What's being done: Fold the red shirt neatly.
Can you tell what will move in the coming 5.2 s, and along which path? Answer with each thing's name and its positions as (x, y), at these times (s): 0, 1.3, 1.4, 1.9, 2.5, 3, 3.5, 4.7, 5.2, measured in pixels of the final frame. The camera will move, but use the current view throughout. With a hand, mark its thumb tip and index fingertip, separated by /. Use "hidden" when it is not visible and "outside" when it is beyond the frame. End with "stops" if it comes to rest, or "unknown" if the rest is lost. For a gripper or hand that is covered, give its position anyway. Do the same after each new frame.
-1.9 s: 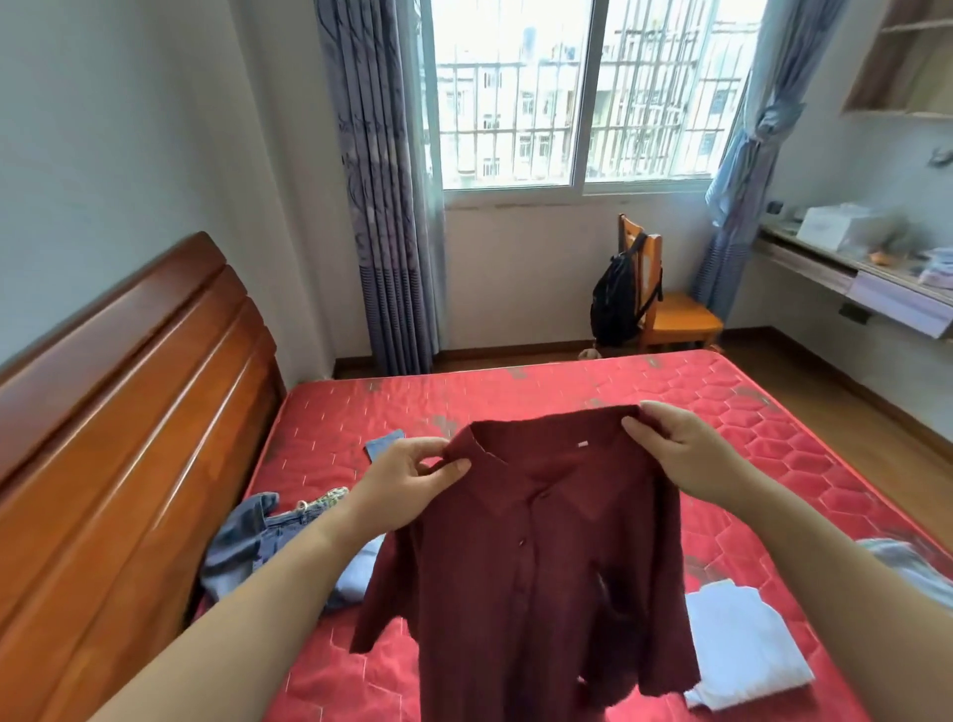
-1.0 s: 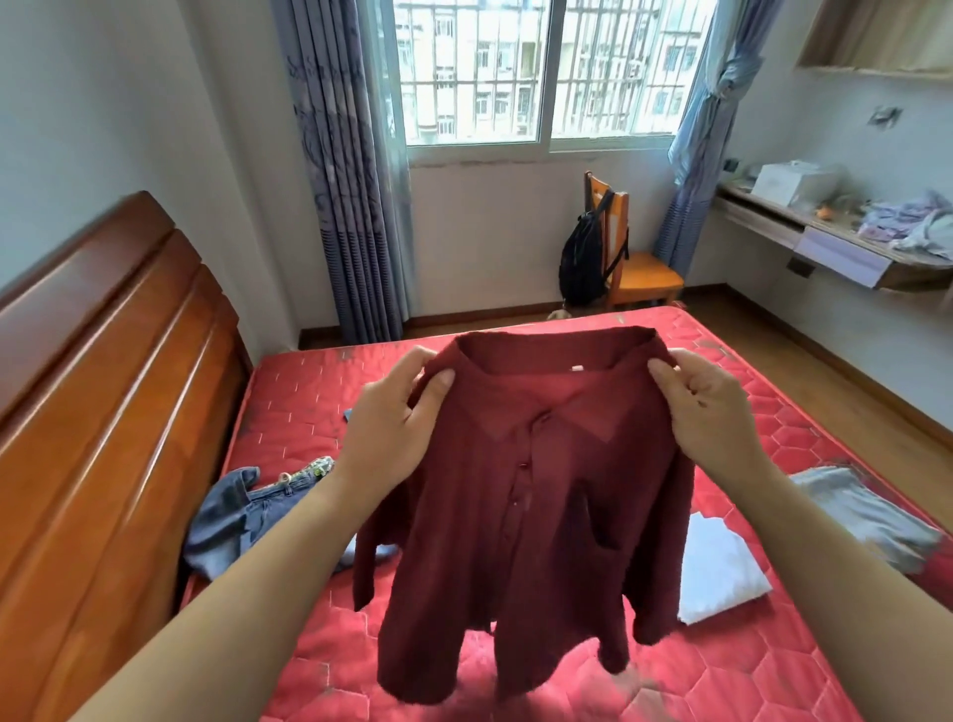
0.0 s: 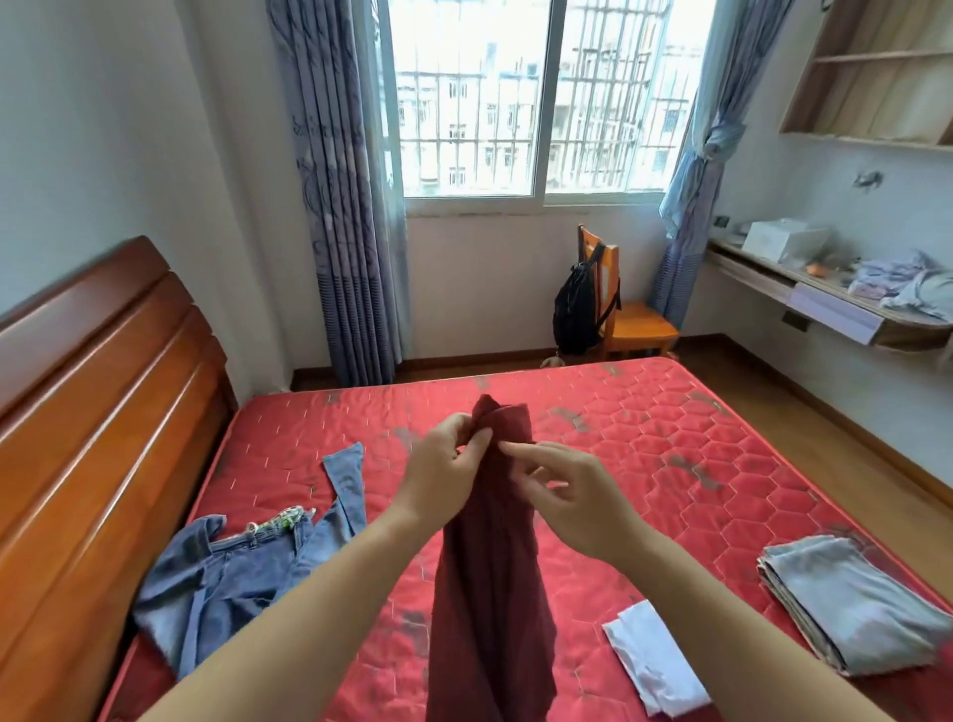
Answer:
dark red collared shirt: (491, 588) (571, 534) (585, 516) (611, 531) (598, 697) outside outside (483, 631) (475, 626)
left hand: (489, 430)/(492, 438) (532, 466)/(528, 459) (531, 459)/(534, 454) (526, 501)/(524, 515) (509, 701)/outside outside (435, 686)/(421, 693) (381, 617)/(349, 615) (390, 609)/(361, 606)
right hand: (523, 473)/(499, 443) (557, 365)/(565, 334) (585, 341)/(597, 311) (642, 371)/(653, 347) (653, 482)/(662, 460) (828, 647)/(836, 595) (561, 536)/(567, 522) (435, 649)/(438, 619) (467, 654)/(471, 623)

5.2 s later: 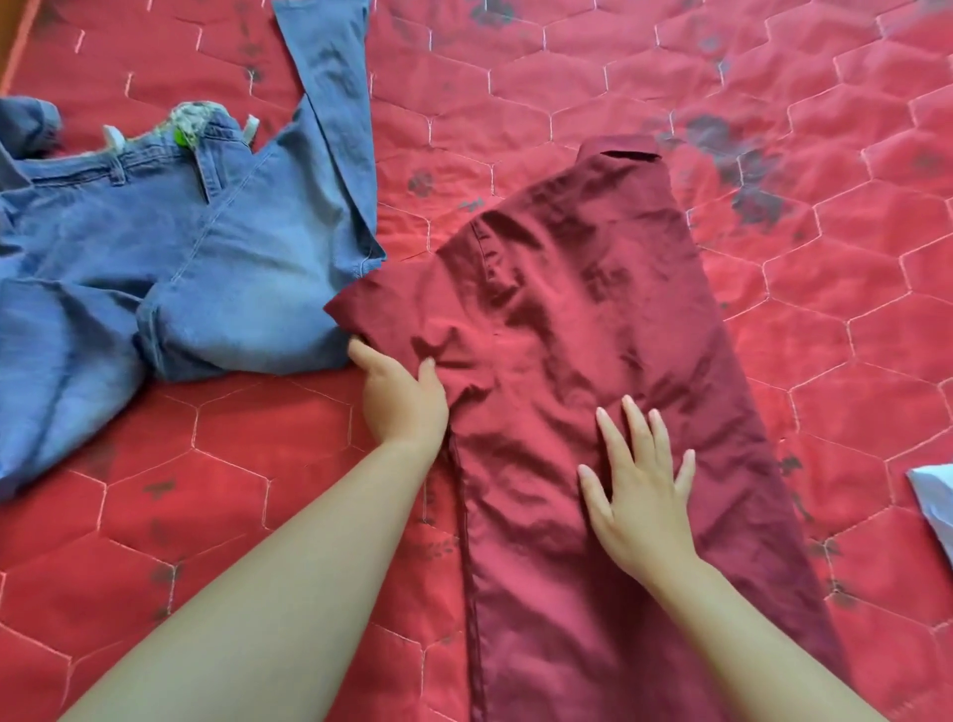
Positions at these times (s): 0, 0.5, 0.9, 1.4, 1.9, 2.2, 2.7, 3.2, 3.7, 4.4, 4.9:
dark red collared shirt: (610, 424) (656, 515) (632, 525) (639, 542) (682, 623) (757, 563) (612, 340) (622, 483) (639, 487) (642, 459) (621, 447)
left hand: (422, 356)/(358, 341) (640, 468)/(644, 412) (567, 476)/(553, 419) outside/(493, 677) outside (634, 653)/(614, 565) (533, 428)/(473, 374) (546, 603)/(496, 534) (573, 382)/(566, 311) (551, 374)/(540, 296) (592, 647)/(584, 604)
right hand: (581, 467)/(598, 410) (732, 473)/(748, 426) (639, 465)/(627, 410) (769, 713)/(788, 636) outside outside (715, 416)/(754, 358) (742, 589)/(750, 520) (694, 349)/(698, 270) (711, 384)/(735, 333) (699, 652)/(701, 598)

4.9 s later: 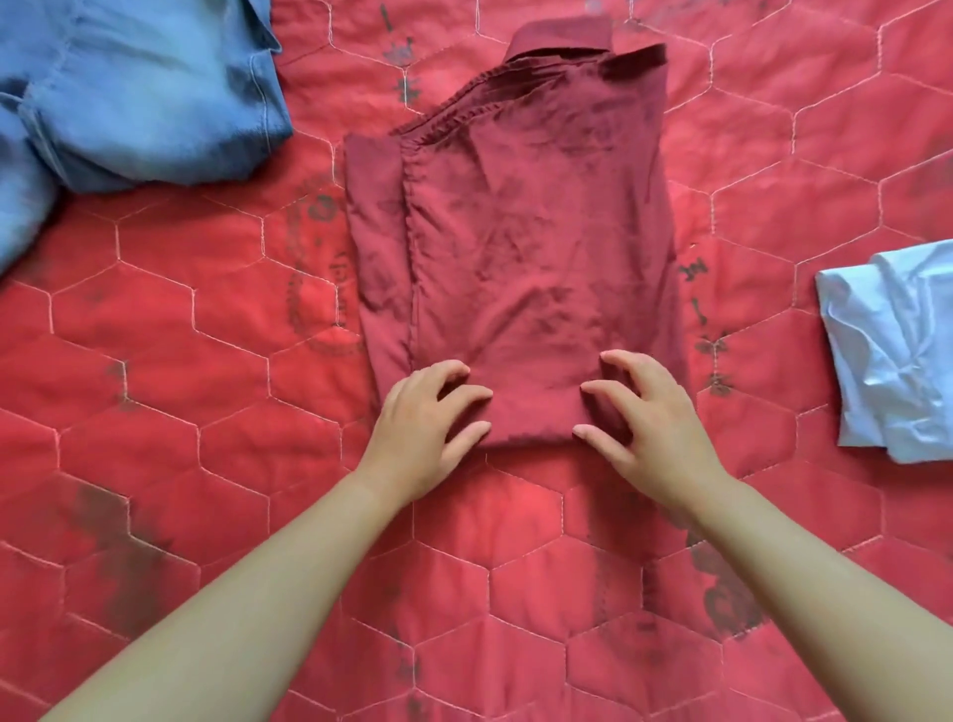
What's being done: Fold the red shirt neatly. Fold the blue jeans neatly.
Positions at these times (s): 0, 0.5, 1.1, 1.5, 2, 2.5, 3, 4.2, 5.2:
dark red collared shirt: (524, 253) (518, 276) (544, 278) (544, 266) (570, 283) outside outside outside hidden
blue jeans: (97, 97) (97, 97) (97, 97) (97, 97) (97, 97) (97, 97) (97, 97) (97, 97) (182, 91)
left hand: (482, 425)/(482, 395) (463, 453)/(475, 413) (428, 209)/(433, 194) (465, 264)/(383, 235) (532, 282)/(491, 230) (906, 251)/(850, 143) outside/(931, 290) (623, 289)/(545, 190) (17, 200)/outside
right hand: (578, 431)/(590, 391) (611, 417)/(603, 408) (648, 193)/(664, 168) (635, 253)/(688, 198) (604, 287)/(645, 242) outside outside (751, 280)/(782, 171) (159, 153)/(154, 134)

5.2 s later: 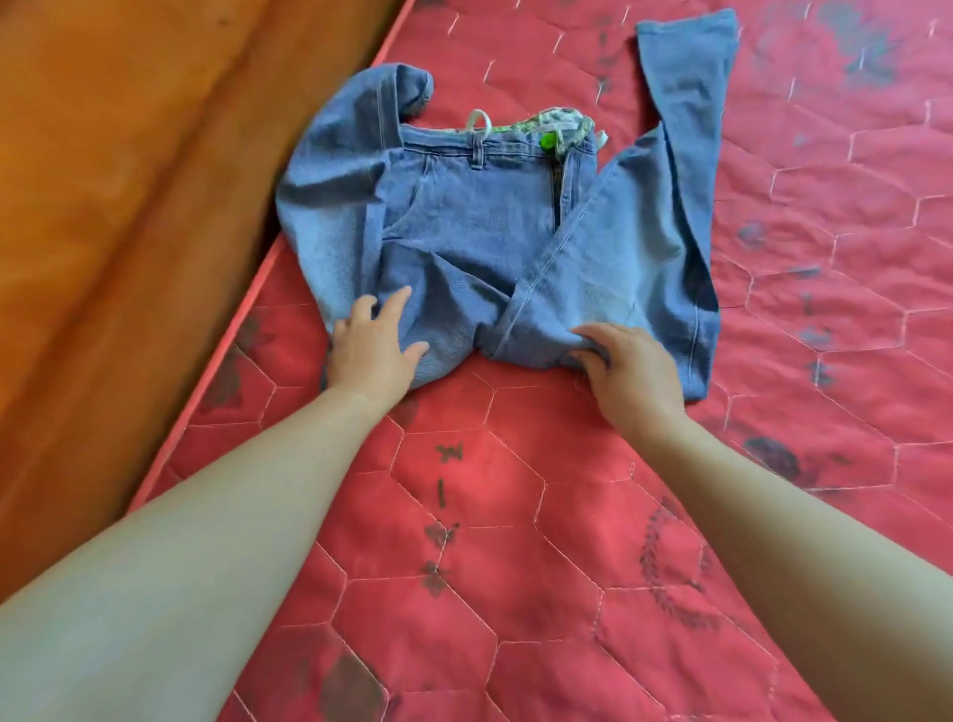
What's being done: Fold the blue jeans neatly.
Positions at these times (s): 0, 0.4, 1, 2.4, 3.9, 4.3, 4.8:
blue jeans: (506, 253) (575, 449) (592, 568) hidden hidden hidden hidden
left hand: (421, 341)/(403, 287) (476, 538)/(486, 496) (529, 522)/(526, 484) unknown
right hand: (575, 352)/(570, 332) (654, 618)/(656, 551) (641, 587)/(645, 528) unknown

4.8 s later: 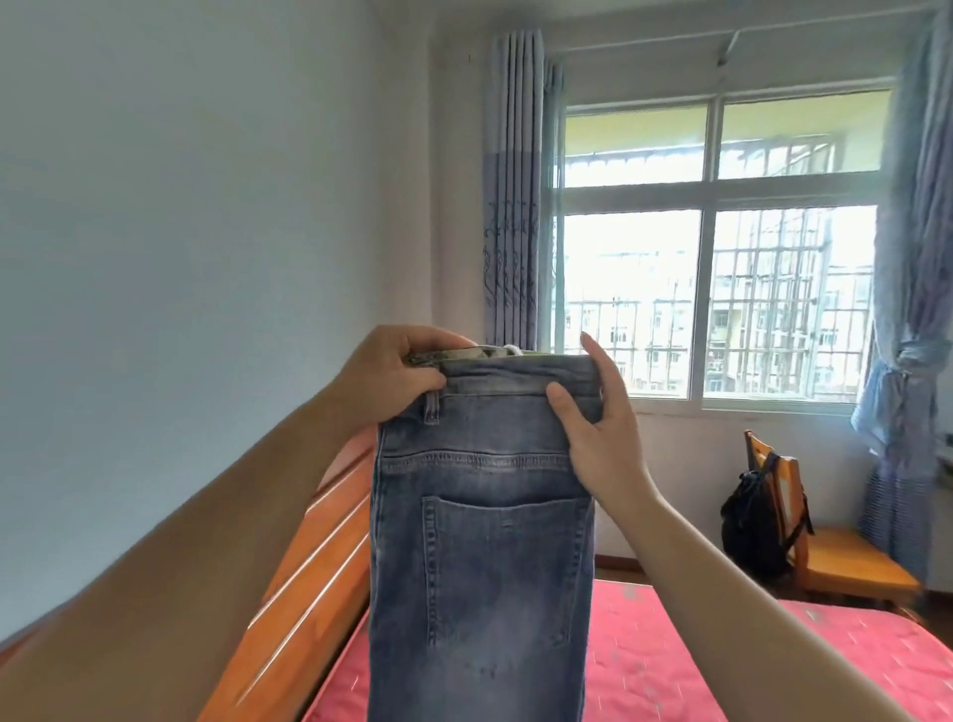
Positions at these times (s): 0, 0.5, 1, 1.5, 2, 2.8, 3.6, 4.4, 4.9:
blue jeans: (484, 581) (523, 593) outside outside (524, 700) outside outside outside outside
left hand: (447, 375)/(477, 342) (444, 357)/(434, 334) (503, 525)/(460, 474) outside (486, 608)/(473, 559) outside outside outside outside
right hand: (551, 380)/(579, 333) (593, 362)/(616, 315) (624, 521)/(656, 464) outside (556, 586)/(581, 560) outside outside outside outside

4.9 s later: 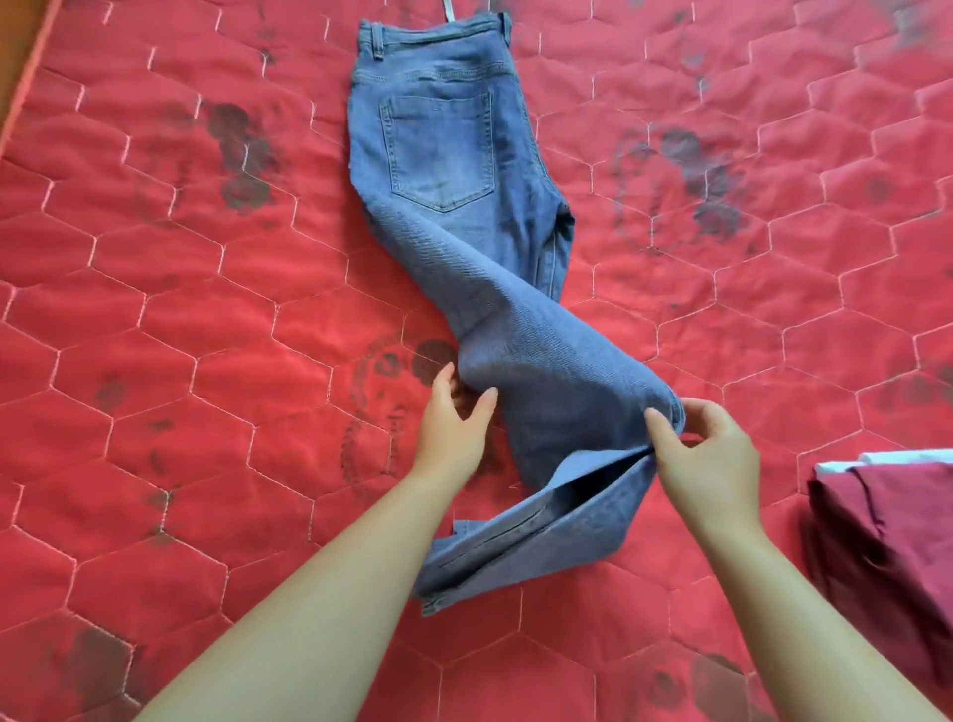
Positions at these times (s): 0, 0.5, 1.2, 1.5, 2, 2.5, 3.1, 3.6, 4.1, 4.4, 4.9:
blue jeans: (499, 305) (484, 318) (557, 329) (569, 331) (581, 340) (506, 389) (472, 413) (477, 410) (483, 378) (494, 364) (499, 362)
left hand: (493, 392)/(459, 363) (514, 453)/(454, 405) (604, 524)/(591, 489) (620, 513)/(571, 465) (640, 519)/(578, 456) (464, 565)/(417, 517) (406, 625)/(375, 572) (413, 497)/(403, 451) (402, 331)/(373, 296) (429, 258)/(403, 208) (451, 383)/(416, 319)
right hand: (653, 412)/(658, 408) (625, 489)/(629, 478) (750, 545)/(751, 463) (758, 566)/(772, 484) (728, 544)/(762, 481) (590, 576)/(618, 509) (546, 651)/(564, 599) (553, 482)/(569, 452) (535, 338)/(561, 319) (579, 263)/(599, 240) (554, 466)/(592, 422)

